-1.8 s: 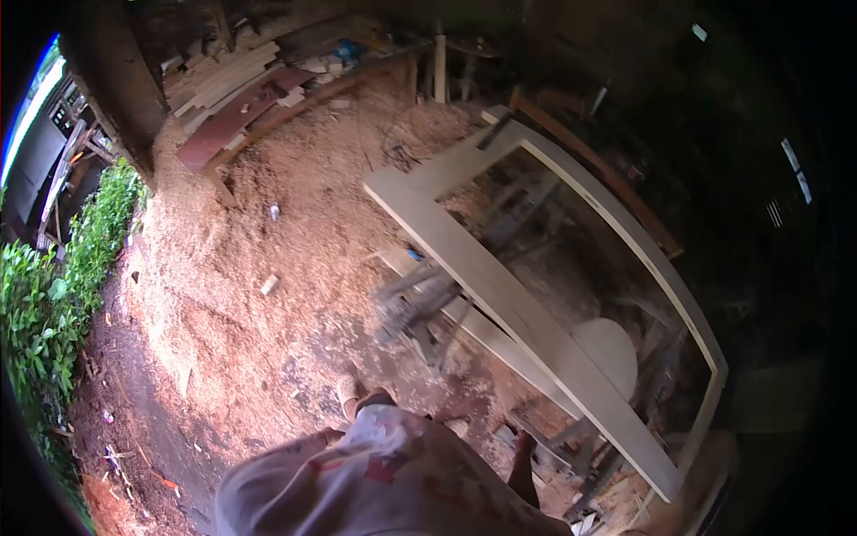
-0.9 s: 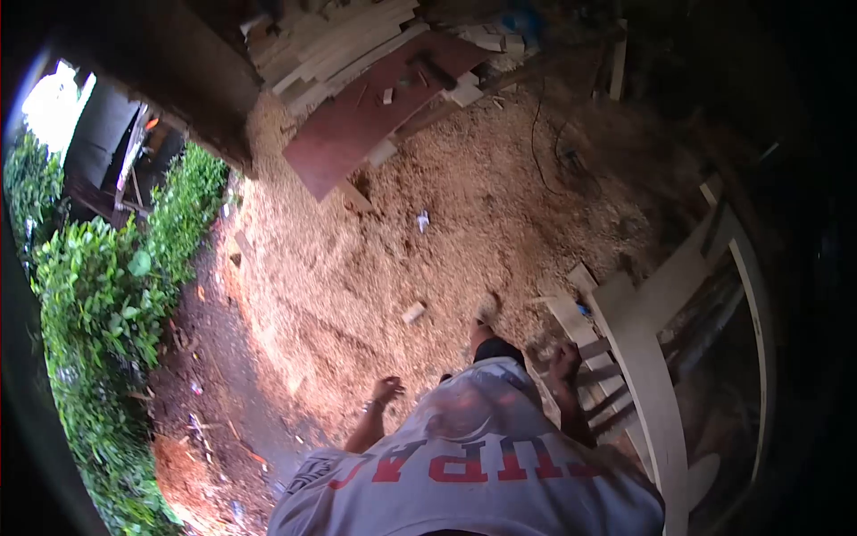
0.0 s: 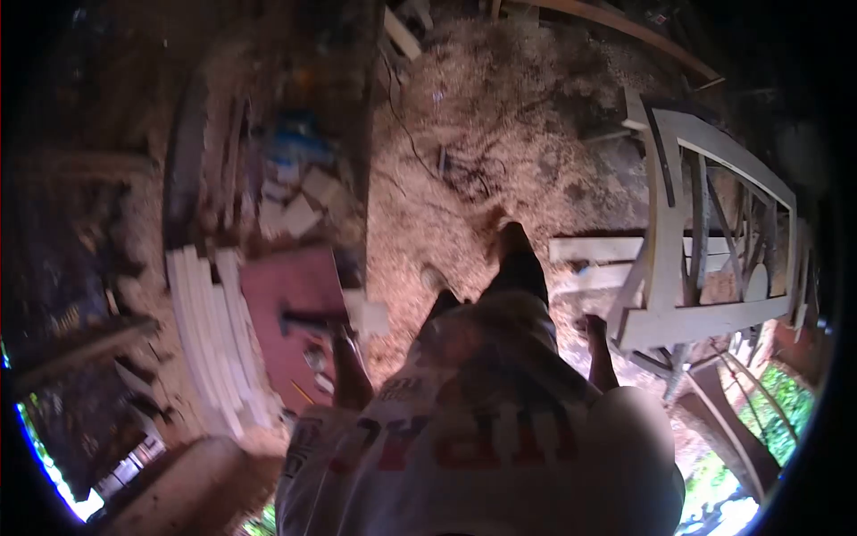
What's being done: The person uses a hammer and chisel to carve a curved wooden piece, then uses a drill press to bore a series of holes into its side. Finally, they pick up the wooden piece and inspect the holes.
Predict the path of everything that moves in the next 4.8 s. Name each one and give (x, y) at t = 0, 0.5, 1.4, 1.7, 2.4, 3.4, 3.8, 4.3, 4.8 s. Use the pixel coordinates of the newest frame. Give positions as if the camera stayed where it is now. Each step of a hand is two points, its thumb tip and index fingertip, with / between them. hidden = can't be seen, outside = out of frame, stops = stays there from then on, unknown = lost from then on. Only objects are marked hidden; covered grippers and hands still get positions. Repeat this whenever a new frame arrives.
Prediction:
claw hammer: (313, 322) (381, 113) hidden hidden (497, 267) (582, 447) (593, 478) (685, 456) (732, 386)
teal-handled chisel: hidden hidden hidden outside (692, 145) (679, 439) (705, 432) (742, 372) (769, 315)
left hand: (335, 311)/(338, 317) (401, 137)/(392, 133) outside outside (668, 177)/(670, 177) (678, 449)/(679, 446) (703, 438)/(703, 436) (744, 372)/(742, 374) (771, 313)/(768, 315)
right hand: (583, 311)/(580, 314) (507, 80)/(502, 78) (515, 110)/(511, 123) (475, 104)/(472, 117) (491, 259)/(487, 264) (542, 441)/(536, 440) (585, 469)/(581, 470) (680, 448)/(679, 449) (722, 387)/(723, 383)

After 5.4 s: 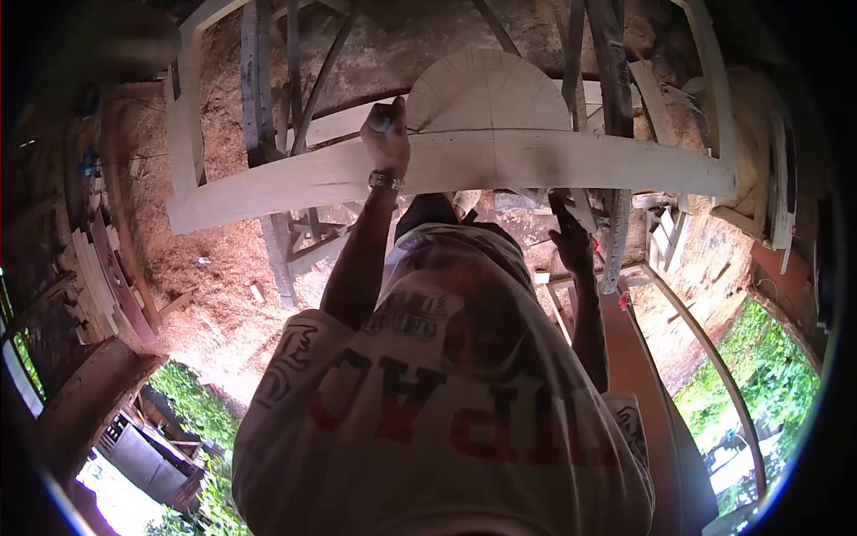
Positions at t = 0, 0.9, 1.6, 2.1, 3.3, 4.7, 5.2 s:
claw hammer: (561, 214) (421, 80) (427, 133) (479, 194) (523, 182) (621, 178) (623, 139)
teal-handled chisel: (386, 123) (395, 113) (403, 123) (409, 130) (394, 117) (591, 121) hidden
left hand: (400, 100)/(399, 116) (409, 107)/(407, 102) (414, 119)/(410, 122) (421, 118)/(417, 129) (407, 99)/(405, 115) (608, 131)/(597, 129) (591, 124)/(587, 121)
right hand: (550, 233)/(561, 209) (433, 105)/(433, 75) (420, 141)/(424, 114) (477, 203)/(482, 180) (503, 180)/(509, 164) (602, 190)/(622, 185) (623, 149)/(631, 128)

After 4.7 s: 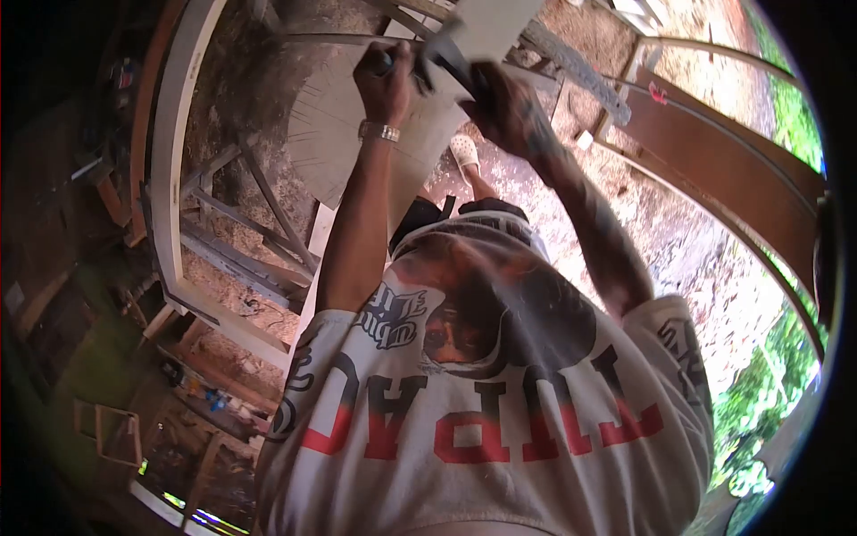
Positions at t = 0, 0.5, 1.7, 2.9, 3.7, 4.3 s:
claw hammer: (462, 71) (395, 60) (477, 71) (468, 45) (462, 47) (442, 31)
teal-handled chisel: (386, 62) hidden (408, 84) (359, 71) (408, 66) (386, 49)
left hand: (406, 46)/(402, 54) (398, 54)/(396, 54) (414, 63)/(411, 74) (369, 44)/(371, 57) (417, 42)/(416, 51) (313, 103)/(290, 105)
right hand: (464, 103)/(473, 74) (413, 61)/(389, 38) (469, 81)/(484, 73) (467, 51)/(471, 33) (465, 38)/(468, 30) (380, 23)/(399, 51)

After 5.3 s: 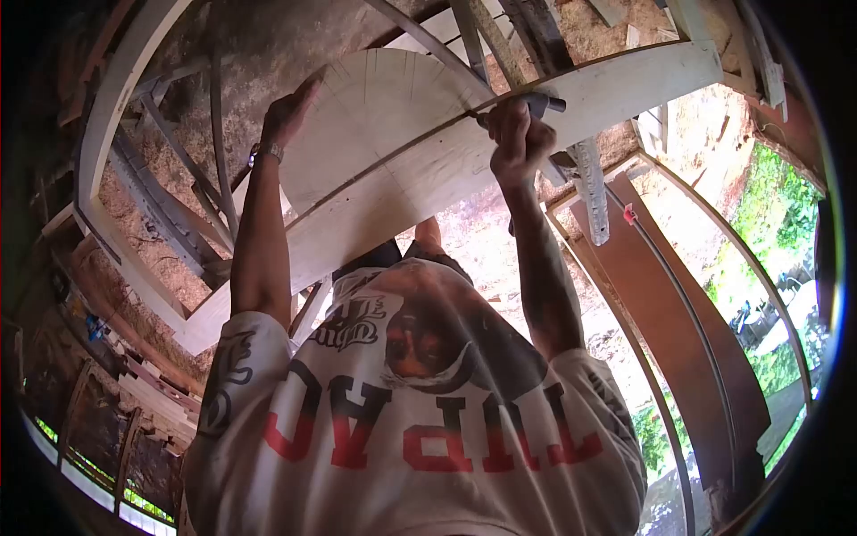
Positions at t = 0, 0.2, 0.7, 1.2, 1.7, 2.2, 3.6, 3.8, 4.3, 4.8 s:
teal-handled chisel: (491, 121) (485, 113) (490, 121) (483, 109) (479, 109) (316, 184) (289, 218) (310, 230) (315, 231) (493, 115)
semicircular wooden piece: (370, 118) (372, 118) (369, 119) (367, 119) (364, 120) (348, 123) (359, 124) (357, 123) (365, 115) (365, 119)
left hand: (313, 85)/(310, 80) (314, 86)/(311, 86) (313, 85)/(309, 99) (309, 87)/(307, 88) (313, 87)/(307, 97) (298, 112)/(296, 118) (294, 148)/(295, 133) (289, 139)/(292, 145) (291, 137)/(291, 146) (288, 128)/(287, 121)
right hand: (516, 97)/(490, 122) (505, 91)/(493, 126) (511, 92)/(493, 123) (507, 84)/(492, 116) (506, 85)/(493, 120) (375, 118)/(375, 181) (256, 228)/(272, 235) (285, 274)/(296, 274) (288, 257)/(313, 270) (547, 86)/(537, 127)

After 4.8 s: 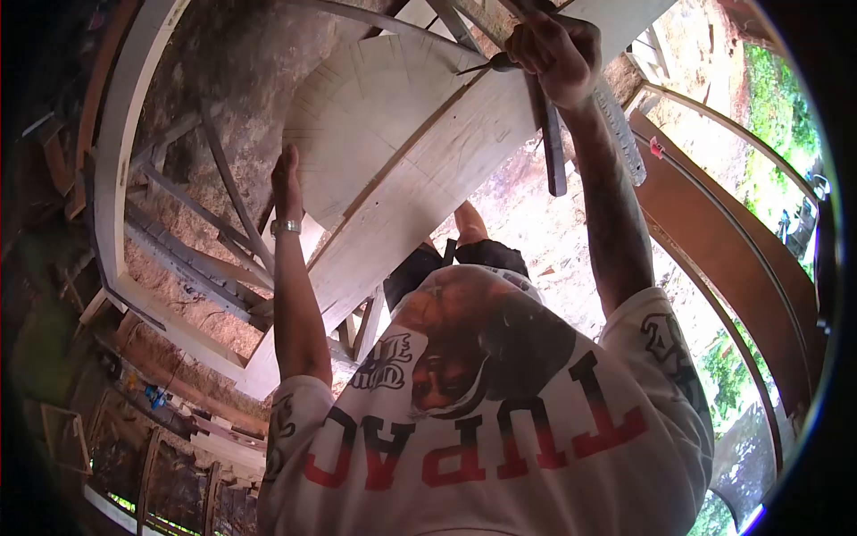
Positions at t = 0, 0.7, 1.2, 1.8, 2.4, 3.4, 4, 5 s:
teal-handled chisel: (501, 63) (507, 76) (524, 58) (502, 51) (535, 76) (352, 228) (371, 217) (481, 55)
left hand: (294, 149)/(292, 144) (308, 76)/(305, 104) (307, 75)/(301, 111) (355, 41)/(328, 69) (345, 43)/(319, 71) (292, 105)/(291, 135) (291, 100)/(293, 125) (313, 75)/(300, 105)
right hand: (544, 16)/(550, 64) (512, 78)/(528, 103) (514, 41)/(524, 72) (500, 49)/(503, 69) (567, 84)/(561, 109) (339, 265)/(362, 271) (372, 234)/(397, 250) (481, 37)/(491, 61)

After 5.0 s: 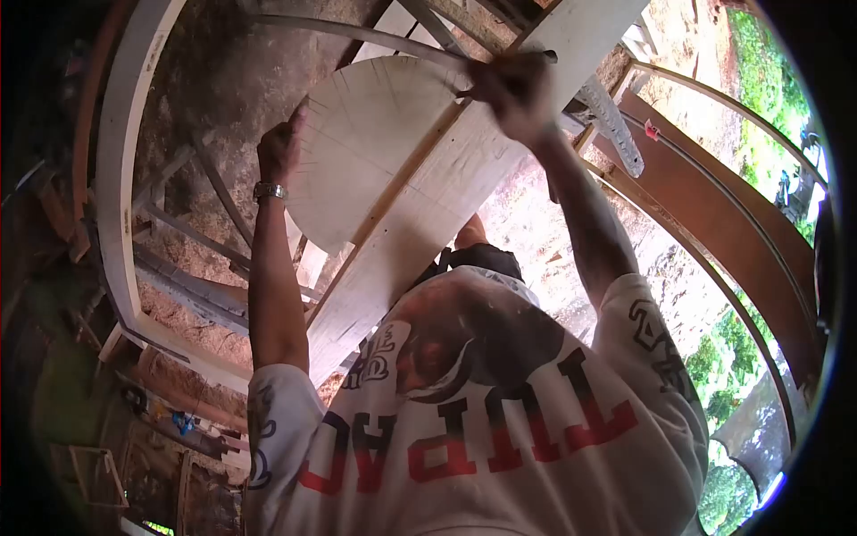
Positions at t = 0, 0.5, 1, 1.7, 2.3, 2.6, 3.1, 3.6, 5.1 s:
teal-handled chisel: (477, 91) (471, 68) (468, 91) (494, 107) (500, 101) (559, 116) (645, 188) (638, 304) (452, 185)
semicircular wooden piece: (364, 139) (364, 140) (363, 142) (365, 141) (362, 143) (319, 158) (352, 141) (335, 142) (206, 437)
left hand: (305, 111)/(296, 140) (301, 110)/(293, 142) (301, 112)/(295, 139) (295, 115)/(289, 143) (291, 119)/(286, 145) (244, 154)/(255, 165) (286, 110)/(283, 142) (283, 82)/(284, 89) outside
right hand: (476, 74)/(487, 95) (480, 12)/(491, 27) (481, 75)/(495, 60) (557, 95)/(565, 102) (577, 82)/(571, 88) (659, 122)/(638, 128) (727, 225)/(711, 217) (695, 327)/(688, 316) (492, 127)/(485, 134)

